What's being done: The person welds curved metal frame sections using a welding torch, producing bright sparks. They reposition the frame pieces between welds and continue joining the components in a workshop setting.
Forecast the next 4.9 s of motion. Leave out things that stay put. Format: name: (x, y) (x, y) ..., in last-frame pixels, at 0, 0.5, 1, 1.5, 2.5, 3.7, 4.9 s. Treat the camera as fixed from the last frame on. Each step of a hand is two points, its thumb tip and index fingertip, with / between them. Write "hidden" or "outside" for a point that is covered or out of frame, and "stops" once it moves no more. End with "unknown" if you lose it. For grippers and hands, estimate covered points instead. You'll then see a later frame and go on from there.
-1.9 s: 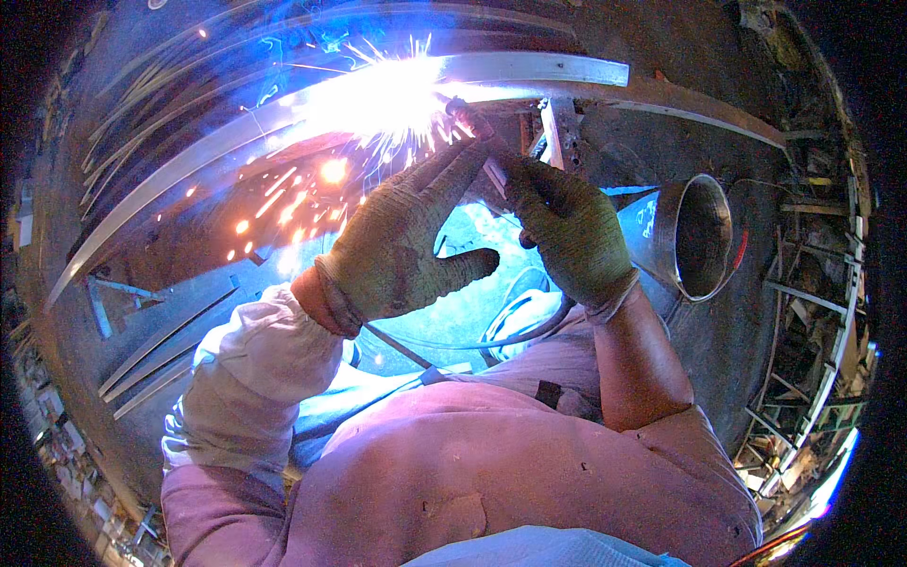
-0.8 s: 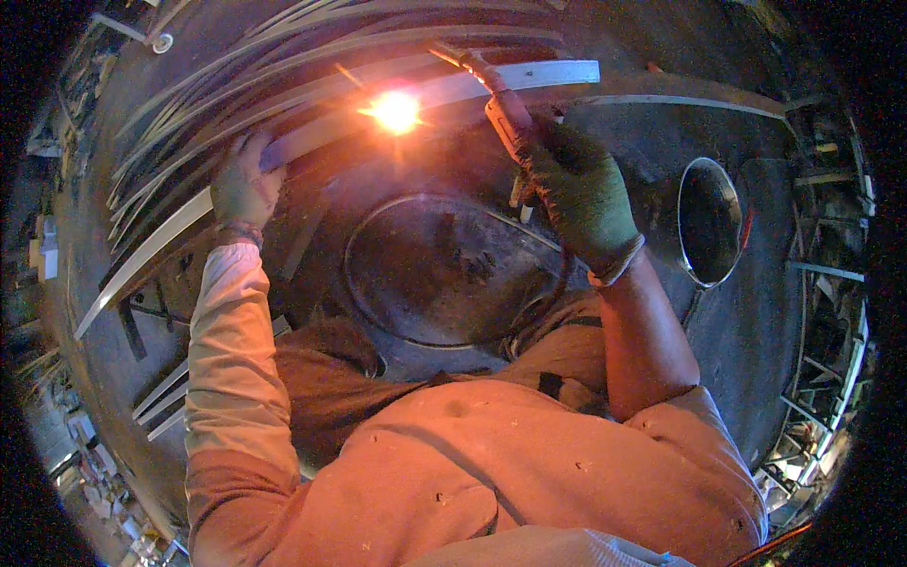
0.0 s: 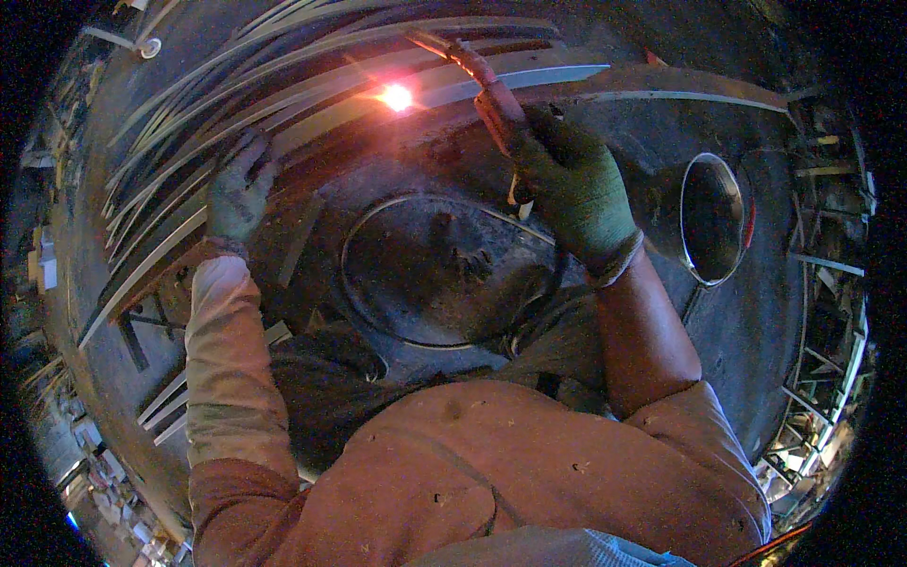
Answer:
red-handled welding torch: (497, 111) (490, 121) (509, 116) (506, 127) (473, 137) (473, 140) (472, 146)
long silver metal frame section: (320, 125) (321, 132) (325, 141) (319, 134) (281, 154) stops
left hand: (269, 165)/(263, 141) (268, 184)/(254, 133) (278, 184)/(267, 147) (273, 172)/(266, 134) (486, 259)/(463, 145) (477, 257)/(460, 146) (474, 258)/(460, 149)
right hand: (502, 152)/(491, 116) (500, 154)/(494, 126) (510, 154)/(502, 128) (513, 157)/(503, 138) (492, 172)/(484, 159) (495, 174)/(476, 143) (491, 177)/(480, 149)

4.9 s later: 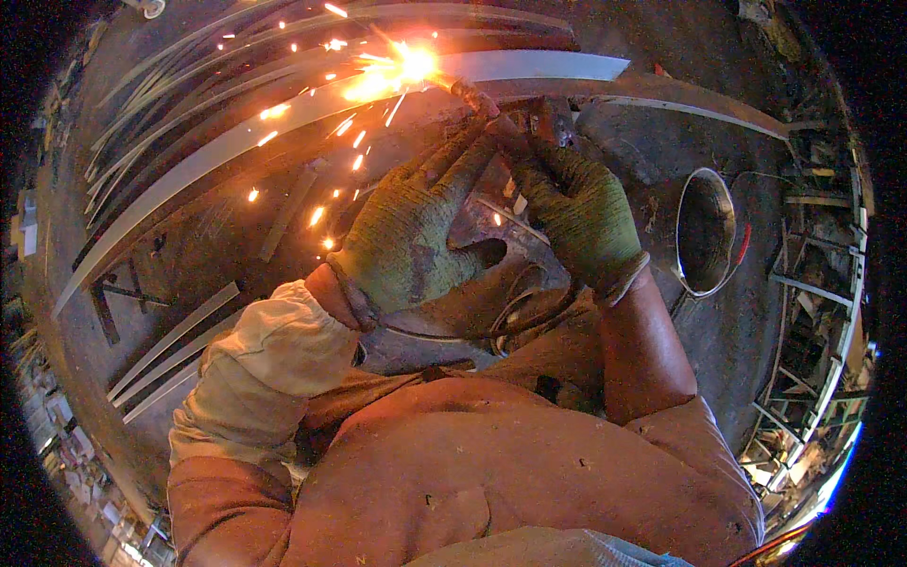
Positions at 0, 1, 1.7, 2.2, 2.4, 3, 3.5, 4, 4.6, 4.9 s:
right hand: (519, 165)/(508, 136) (522, 176)/(512, 150) (521, 174)/(508, 146) (522, 177)/(508, 150) (519, 176)/(505, 147) (519, 176)/(510, 163) (512, 178)/(508, 154) (513, 180)/(503, 157) (511, 178)/(500, 156) (518, 170)/(518, 149)

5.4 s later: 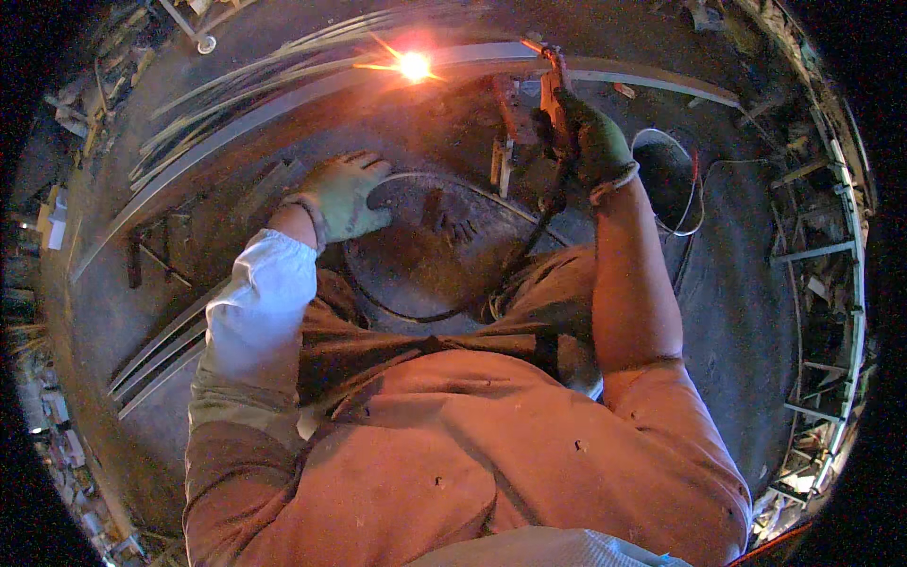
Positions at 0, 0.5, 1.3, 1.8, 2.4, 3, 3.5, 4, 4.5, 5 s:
red-handled welding torch: (554, 99) (546, 45) (514, 58) (511, 62) (503, 63) (490, 64) (488, 90) (482, 92) stops
long silver metal frame section: (298, 96) (304, 92) (351, 114) (356, 118) (352, 116) (347, 107) (356, 79) stops
left hand: (383, 217)/(385, 167) (307, 129)/(297, 84) (297, 144)/(292, 116) (302, 142)/(295, 129) (300, 146)/(292, 117) (299, 136)/(292, 102) (481, 167)/(470, 103) (493, 137)/(480, 92) (490, 143)/(472, 83) (488, 150)/(467, 89)
right hand: (561, 91)/(545, 98) (522, 81)/(531, 40) (509, 68)/(507, 65) (504, 75)/(504, 72) (495, 79)/(495, 67) (488, 81)/(488, 80) (490, 98)/(486, 108) (489, 99)/(485, 109) (480, 103)/(477, 104) (485, 110)/(478, 105)

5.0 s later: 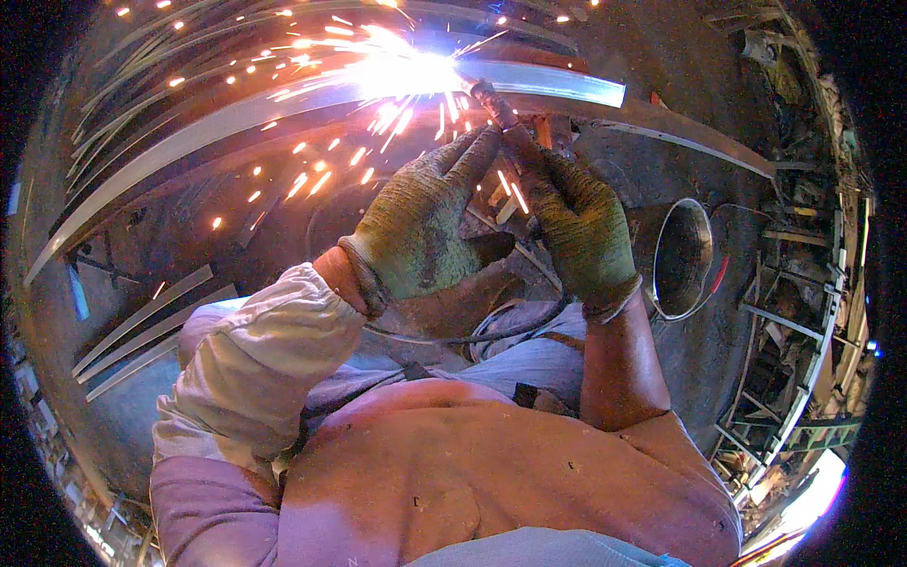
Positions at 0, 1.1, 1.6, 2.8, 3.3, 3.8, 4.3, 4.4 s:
left hand: (509, 237)/(502, 127) (512, 247)/(510, 131) (506, 249)/(513, 133) (509, 248)/(510, 143) (507, 250)/(510, 137) (503, 255)/(509, 142) (504, 260)/(511, 137) (510, 259)/(515, 137)
right hand: (522, 175)/(509, 149) (521, 177)/(512, 151) (519, 171)/(510, 143) (519, 184)/(511, 156) (519, 185)/(513, 159) (518, 182)/(513, 161) (522, 186)/(514, 173) (524, 187)/(514, 172)

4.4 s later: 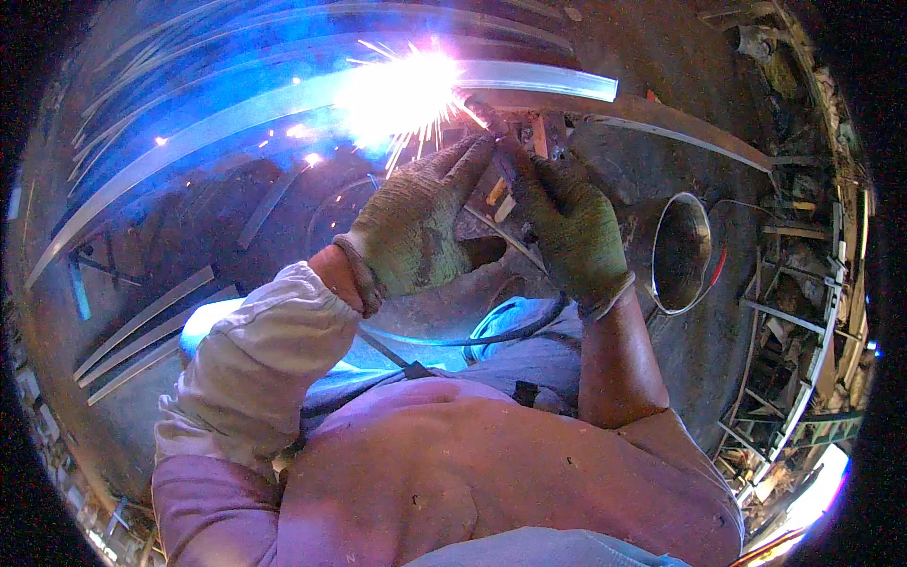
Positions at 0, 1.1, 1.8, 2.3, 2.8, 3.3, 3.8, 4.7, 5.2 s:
red-handled welding torch: (509, 147) (505, 149) (506, 151) (506, 152) (504, 153) (501, 154) (560, 158) (589, 230) (548, 228)
left hand: (503, 253)/(504, 131) (492, 249)/(500, 139) (487, 250)/(508, 136) (505, 252)/(510, 148) (488, 258)/(502, 155) (486, 254)/(498, 162) (444, 328)/(453, 265) (286, 315)/(287, 240) (261, 337)/(248, 266)
right hand: (516, 182)/(506, 168) (513, 184)/(509, 161) (506, 183)/(499, 165) (515, 186)/(508, 167) (507, 184)/(502, 163) (506, 187)/(497, 172) (566, 180)/(554, 161) (582, 249)/(590, 239) (540, 225)/(551, 220)

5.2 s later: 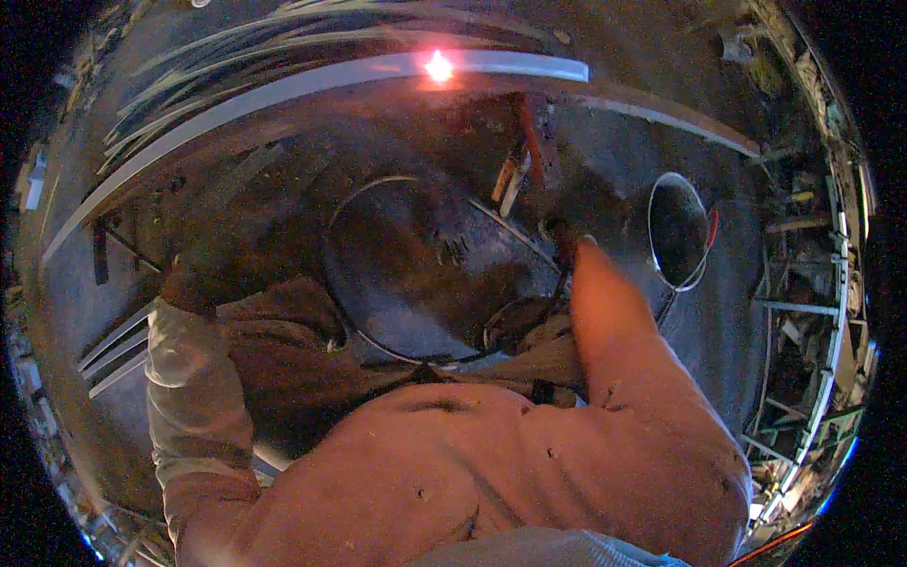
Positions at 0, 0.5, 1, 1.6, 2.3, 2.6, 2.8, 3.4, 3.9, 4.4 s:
red-handled welding torch: (558, 234) (593, 201) (674, 174) (636, 160) (581, 140) (572, 150) (572, 148) (564, 148) (561, 155) (554, 163)
left hand: (282, 255)/(282, 195) (311, 256)/(304, 199) (345, 230)/(342, 180) (269, 114)/(254, 71) (250, 120)/(245, 108) (249, 116)/(244, 95) (246, 123)/(242, 101) (254, 118)/(252, 89) (249, 125)/(253, 83) (248, 130)/(252, 94)
right hand: (551, 231)/(561, 227) (585, 209)/(594, 211) (651, 182)/(649, 191) (638, 185)/(622, 175) (562, 185)/(569, 155) (573, 182)/(562, 163) (579, 171)/(560, 163) (576, 170)/(558, 161) (557, 195)/(556, 162) (557, 187)/(548, 171)

